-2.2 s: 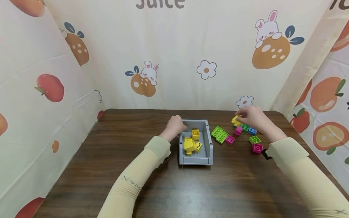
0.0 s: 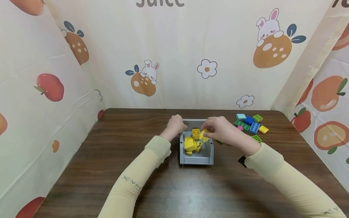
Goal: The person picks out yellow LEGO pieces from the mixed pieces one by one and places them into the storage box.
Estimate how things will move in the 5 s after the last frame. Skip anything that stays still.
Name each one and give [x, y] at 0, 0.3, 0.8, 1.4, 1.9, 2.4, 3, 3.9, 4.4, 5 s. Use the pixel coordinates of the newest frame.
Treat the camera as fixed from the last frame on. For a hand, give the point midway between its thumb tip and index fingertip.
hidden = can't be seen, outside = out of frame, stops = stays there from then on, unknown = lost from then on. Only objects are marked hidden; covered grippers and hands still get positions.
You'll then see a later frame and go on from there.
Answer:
yellow LEGO brick: [204, 136] [202, 141] [200, 147] [198, 151] stops
right hand: [203, 135] [201, 139] [199, 145] [196, 150] [194, 153] [194, 154] [196, 150] [214, 130] [230, 120] [246, 115]

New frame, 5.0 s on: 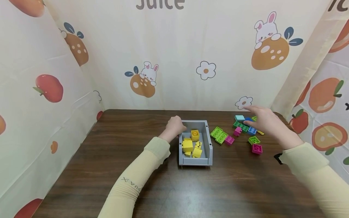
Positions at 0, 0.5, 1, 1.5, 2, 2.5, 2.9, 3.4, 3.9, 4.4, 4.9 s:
flat golden-yellow LEGO piece: [261, 131] [261, 131] [261, 131] [261, 131] [262, 130] [261, 130] [261, 129] [261, 129] [260, 130] [255, 125] [247, 119]
right hand: [245, 116] [256, 116] [264, 121] [264, 127] [261, 130] [261, 131] [261, 132] [261, 133] [262, 134] [256, 128] [245, 122]

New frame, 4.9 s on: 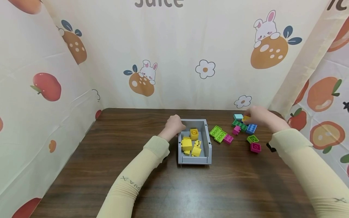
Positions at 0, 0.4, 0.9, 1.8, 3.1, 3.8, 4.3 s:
flat golden-yellow LEGO piece: [246, 118] [237, 114] [224, 112] [207, 119] [196, 138] [195, 141] [195, 142]
right hand: [244, 121] [235, 116] [222, 114] [204, 121] [193, 141] [193, 144] [193, 145]

